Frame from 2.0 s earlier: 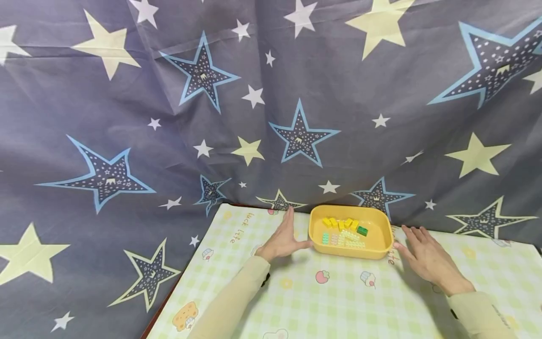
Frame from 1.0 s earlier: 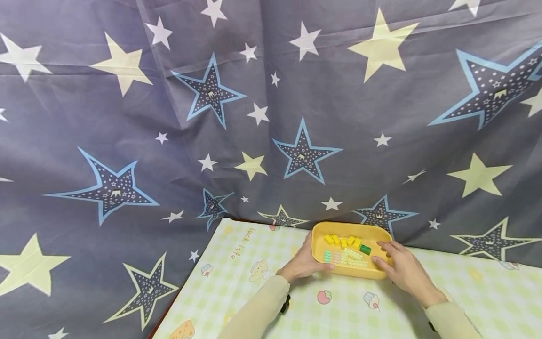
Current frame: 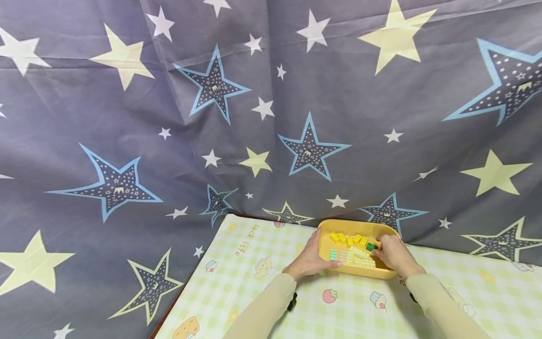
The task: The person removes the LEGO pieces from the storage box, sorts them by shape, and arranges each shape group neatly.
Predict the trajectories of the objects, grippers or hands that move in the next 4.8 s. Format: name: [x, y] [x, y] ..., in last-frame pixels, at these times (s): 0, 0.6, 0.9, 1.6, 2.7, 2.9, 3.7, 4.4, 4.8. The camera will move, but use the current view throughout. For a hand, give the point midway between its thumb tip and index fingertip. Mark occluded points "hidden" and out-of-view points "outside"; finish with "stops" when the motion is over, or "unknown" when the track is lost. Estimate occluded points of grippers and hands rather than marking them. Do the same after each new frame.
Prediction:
dark green LEGO brick: [371, 247] [370, 247] [370, 247] [371, 246] [353, 257] [350, 263] [335, 285] stops
right hand: [365, 248] [365, 251] [365, 252] [365, 252] [348, 266] [345, 271] [330, 293] [323, 295] [326, 290]

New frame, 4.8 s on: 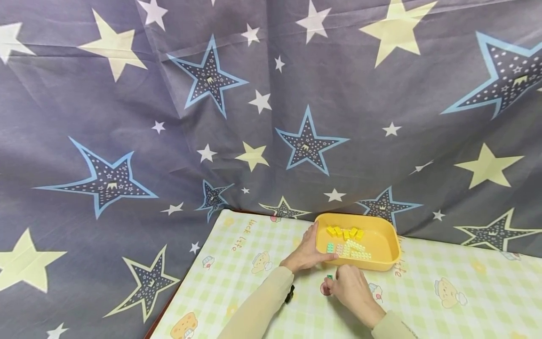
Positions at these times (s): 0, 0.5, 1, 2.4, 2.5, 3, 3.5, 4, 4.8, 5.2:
yellow LEGO brick: [360, 234] [360, 234] [360, 234] [361, 232] [360, 232] [363, 230] [366, 228] [361, 233] [353, 257] [348, 272]
right hand: [324, 284] [336, 262] [355, 244] [352, 240] [354, 240] [356, 239] [357, 238] [352, 245] [343, 268] [340, 281]

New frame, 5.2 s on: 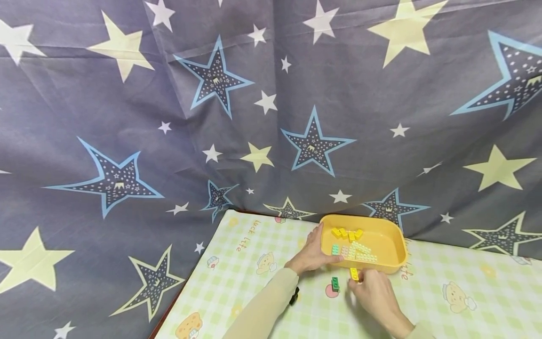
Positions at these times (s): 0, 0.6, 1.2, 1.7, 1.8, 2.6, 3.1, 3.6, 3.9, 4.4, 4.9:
right hand: [345, 283] [344, 289] [344, 292] [351, 277] [355, 269] [363, 238] [358, 229] [352, 232] [353, 235] stops

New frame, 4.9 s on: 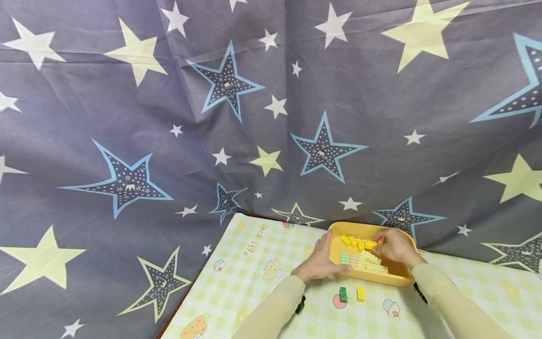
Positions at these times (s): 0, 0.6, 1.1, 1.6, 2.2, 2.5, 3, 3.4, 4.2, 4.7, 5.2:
yellow LEGO brick: [370, 244] [370, 247] [371, 254] [375, 267] [378, 281] [379, 290] [379, 294] stops
right hand: [366, 245] [365, 250] [365, 259] [369, 273] [370, 288] [372, 297] [371, 301] [372, 302] [374, 284] [369, 252] [363, 242]

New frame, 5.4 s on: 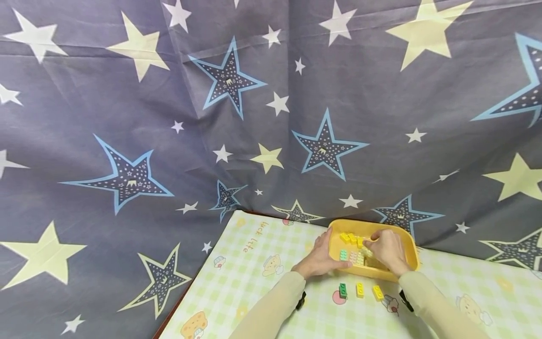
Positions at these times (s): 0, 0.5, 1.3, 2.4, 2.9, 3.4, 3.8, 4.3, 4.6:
yellow LEGO brick: [360, 242] [361, 240] [361, 239] [366, 237] [372, 243] [379, 253] [384, 264] [390, 275] [395, 283]
right hand: [360, 241] [355, 246] [354, 248] [360, 245] [365, 252] [372, 261] [377, 269] [383, 283] [387, 289]

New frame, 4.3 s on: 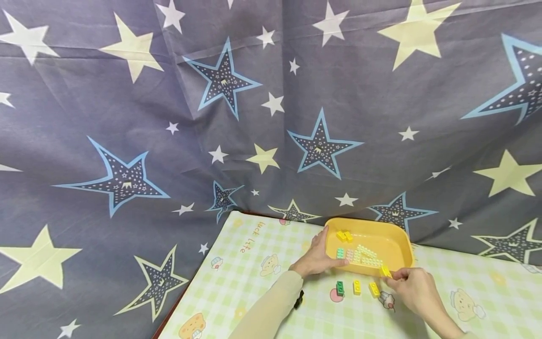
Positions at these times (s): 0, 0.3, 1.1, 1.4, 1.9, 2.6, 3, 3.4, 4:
yellow LEGO brick: [386, 271] [391, 279] [390, 285] [389, 287] stops
right hand: [379, 279] [383, 286] [381, 292] [379, 294] [379, 295] [382, 298] [384, 277] [375, 261] [359, 246]

